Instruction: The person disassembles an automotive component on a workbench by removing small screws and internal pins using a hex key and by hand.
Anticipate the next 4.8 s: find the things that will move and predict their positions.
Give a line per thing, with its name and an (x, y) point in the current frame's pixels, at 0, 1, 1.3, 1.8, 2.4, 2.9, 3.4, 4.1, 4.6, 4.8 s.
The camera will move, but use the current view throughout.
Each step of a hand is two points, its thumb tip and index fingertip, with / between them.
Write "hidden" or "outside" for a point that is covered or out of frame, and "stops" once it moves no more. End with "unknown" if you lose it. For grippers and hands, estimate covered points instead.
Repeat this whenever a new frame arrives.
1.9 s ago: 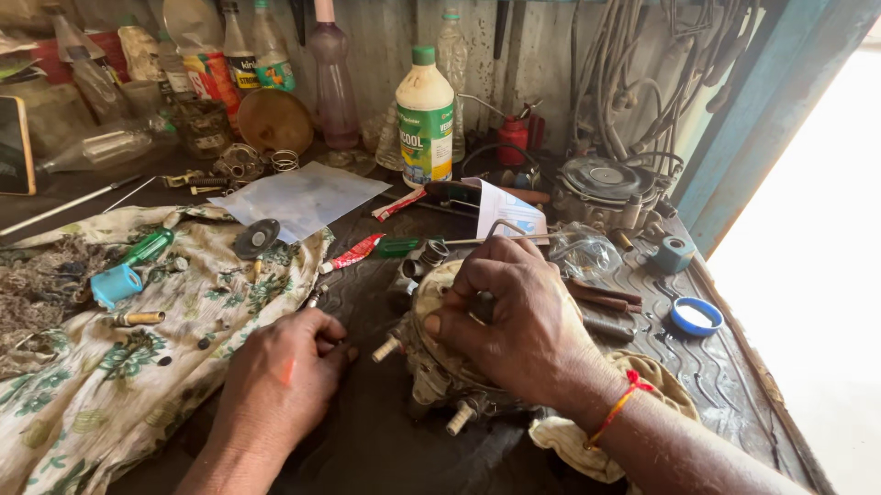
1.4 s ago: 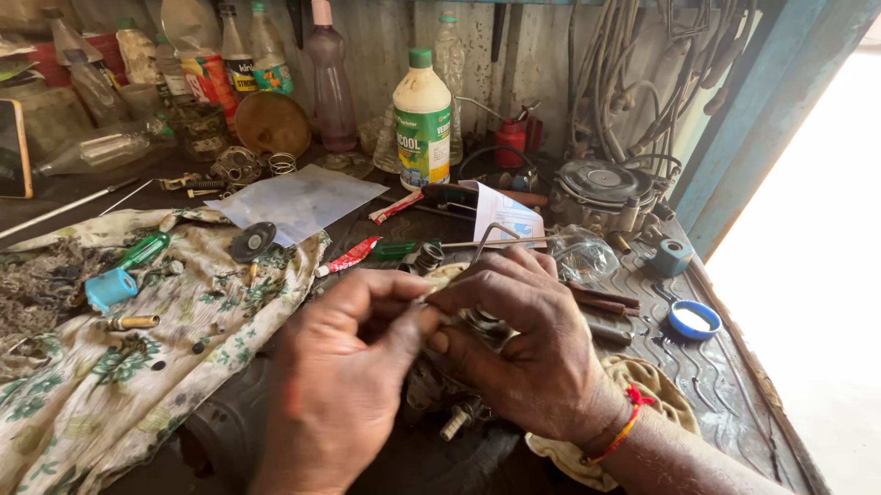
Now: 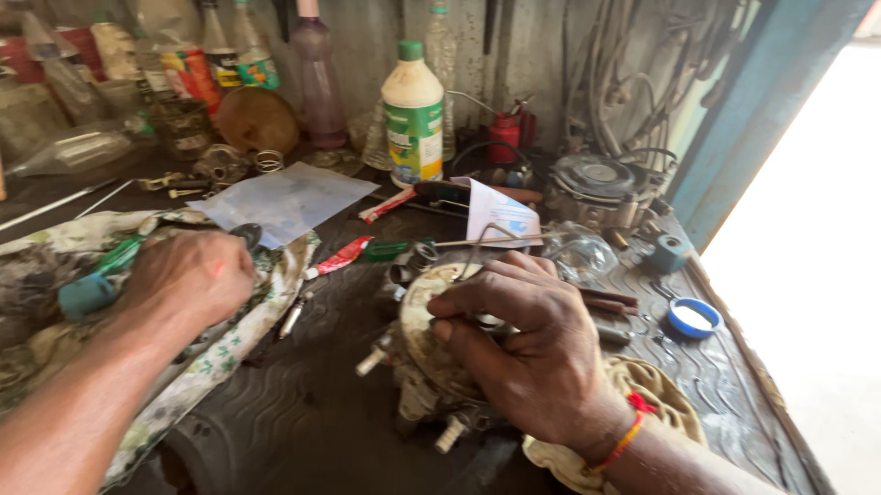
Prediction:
small metal socket-head screw: hidden (420, 318) (426, 326) (423, 325) (599, 291) (698, 271) (621, 224) (517, 257) (441, 280) (411, 290)
left hand: (238, 276)/(246, 272) (403, 325)/(407, 312) (404, 333)/(404, 313) (403, 344)/(394, 273) (389, 325)/(386, 261) (367, 286)/(360, 259) (388, 290)/(385, 271) stops
right hand: (443, 326)/(441, 310) (440, 339)/(443, 321) (439, 340)/(444, 320) (447, 338)/(446, 315) (538, 314)/(535, 289) (700, 286)/(704, 285) (652, 225)/(644, 219) (426, 278)/(425, 271) (432, 285)/(427, 277) (412, 287)/(422, 278)

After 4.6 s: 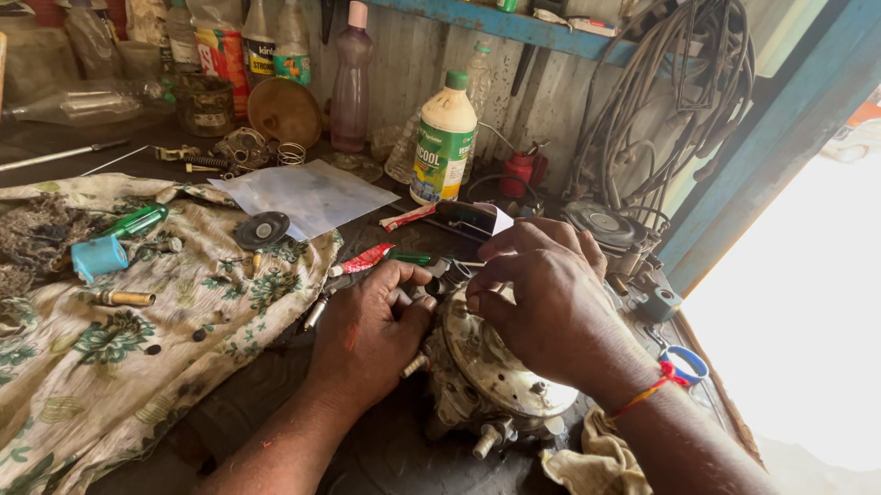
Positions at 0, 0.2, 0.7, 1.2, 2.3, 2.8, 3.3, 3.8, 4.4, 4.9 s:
small metal socket-head screw: (494, 301) (463, 306) hidden hidden hidden hidden hidden hidden hidden hidden
left hand: (430, 300)/(424, 283) (428, 301)/(424, 284) (486, 326)/(477, 300) (488, 318)/(474, 311) (489, 316)/(470, 306) (477, 315)/(470, 310) (466, 313)/(461, 306) (491, 316)/(483, 311) (494, 315)/(492, 308) (485, 314)/(489, 312)
right hand: (482, 304)/(478, 296) (466, 304)/(474, 297) (574, 294)/(576, 268) (561, 308)/(565, 284) (555, 310)/(561, 288) (557, 309)/(566, 285) (554, 309)/(564, 287) (556, 307)/(560, 282) stops

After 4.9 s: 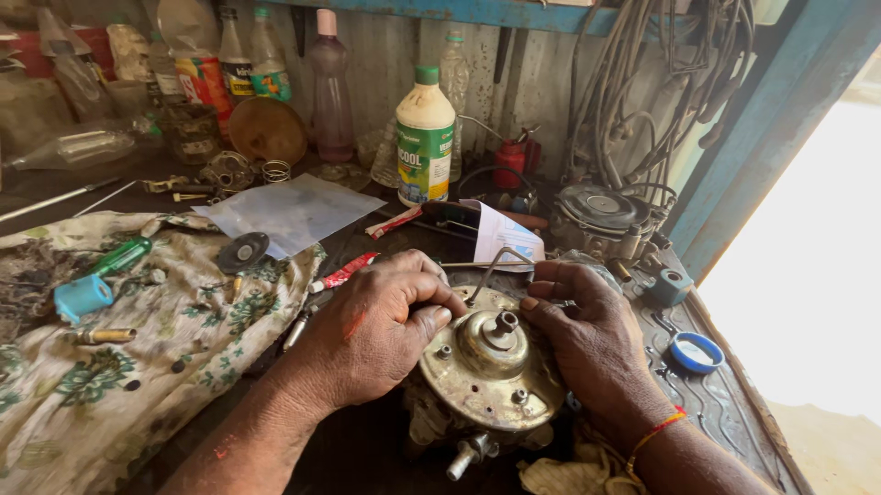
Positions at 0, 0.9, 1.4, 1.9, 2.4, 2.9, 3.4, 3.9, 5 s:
left hand: (446, 316)/(451, 313) (445, 316)/(456, 308) (229, 268)/(226, 265) (182, 273)/(182, 264) (211, 276)/(209, 273) (256, 297)/(261, 289) (248, 295)/(244, 291) (278, 237)/(282, 245) (428, 312)/(439, 311)
right hand: (527, 304)/(531, 273) (530, 304)/(534, 273) (527, 301)/(530, 273) (526, 303)/(529, 277) (528, 304)/(530, 278) (528, 304)/(530, 275) (525, 305)/(529, 277) (556, 284)/(564, 255) (482, 345)/(482, 313)

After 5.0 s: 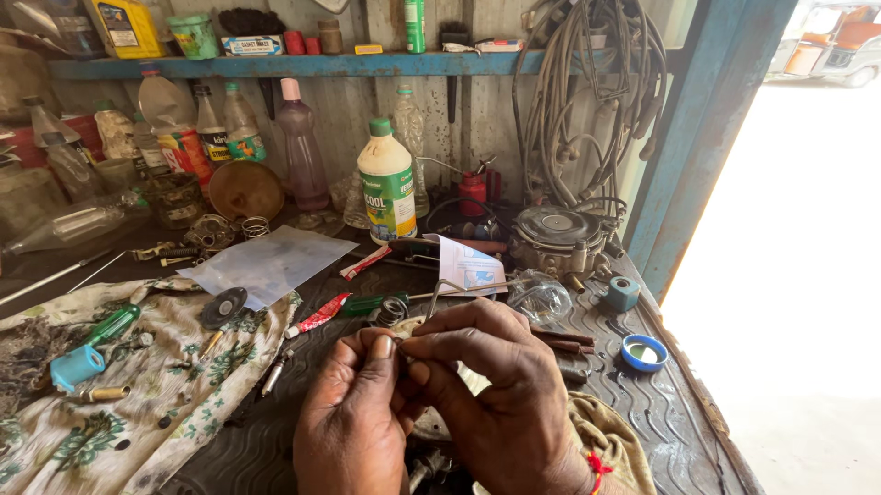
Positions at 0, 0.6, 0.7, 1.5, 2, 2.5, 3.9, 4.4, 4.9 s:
small metal socket-head screw: (401, 346) (405, 350) (409, 352) (579, 349) (647, 348) (541, 347) (487, 391) hidden hidden
left hand: (381, 344)/(392, 342) (385, 346)/(389, 341) (386, 350)/(384, 344) (342, 327)/(342, 308) (324, 322)/(313, 305) (328, 328)/(317, 318) (355, 339)/(352, 321) stops
right hand: (412, 370)/(409, 342) (416, 365)/(417, 342) (418, 365)/(420, 342) (500, 312)/(500, 304) (648, 340)/(650, 340) (567, 339)/(552, 333) (493, 390)/(487, 389) (477, 392)/(511, 388) (483, 392)/(517, 391)

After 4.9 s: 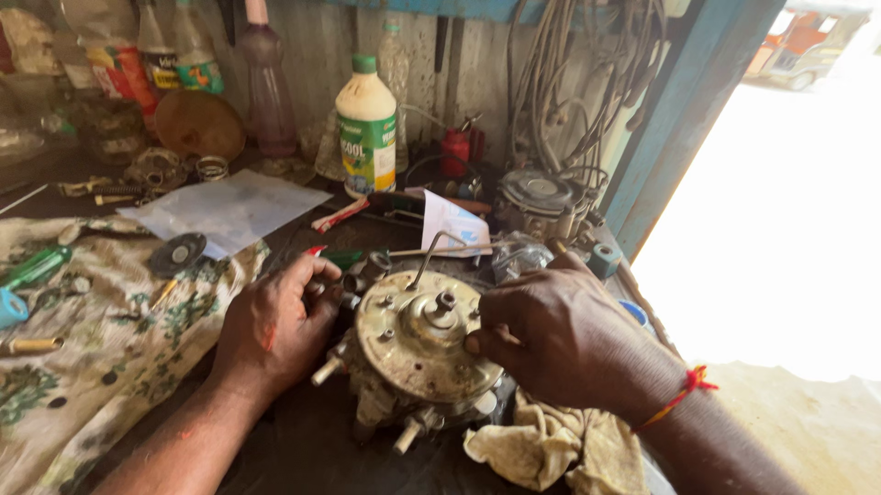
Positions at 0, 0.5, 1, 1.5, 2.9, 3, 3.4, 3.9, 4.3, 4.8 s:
left hand: (336, 291)/(332, 271) (339, 290)/(331, 270) (338, 289)/(330, 270) (335, 289)/(329, 269) (118, 314)/(118, 308) (115, 310)/(118, 299) (201, 275)/(210, 266) (193, 282)/(192, 276) (233, 235)/(225, 238) (386, 305)/(394, 304)
right hand: (479, 346)/(513, 346) (481, 348)/(529, 360) (483, 339)/(512, 345) (475, 340)/(513, 355) (480, 346)/(509, 343) (480, 343)/(504, 340) (476, 342)/(503, 337) (476, 351)/(506, 349) (482, 326)/(485, 302) (452, 379)/(452, 351)

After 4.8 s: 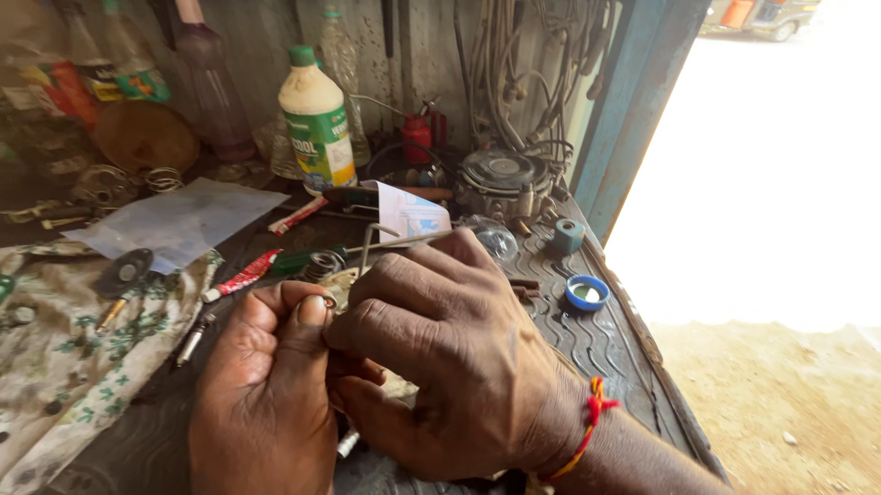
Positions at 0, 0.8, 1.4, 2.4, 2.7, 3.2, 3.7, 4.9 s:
small metal socket-head screw: hidden (346, 304) (351, 311) (553, 271) (592, 263) (592, 287) (408, 281) hidden
left hand: (317, 306)/(329, 303) (330, 302)/(338, 298) (331, 312)/(334, 303) (323, 293)/(307, 261) (305, 298)/(314, 266) (314, 305)/(330, 275) stops
right hand: (358, 381)/(349, 353) (364, 324)/(364, 301) (358, 326)/(370, 308) (512, 252)/(519, 246) (590, 260)/(592, 261) (594, 276)/(592, 277) (409, 276)/(412, 267) (404, 274)/(414, 272)

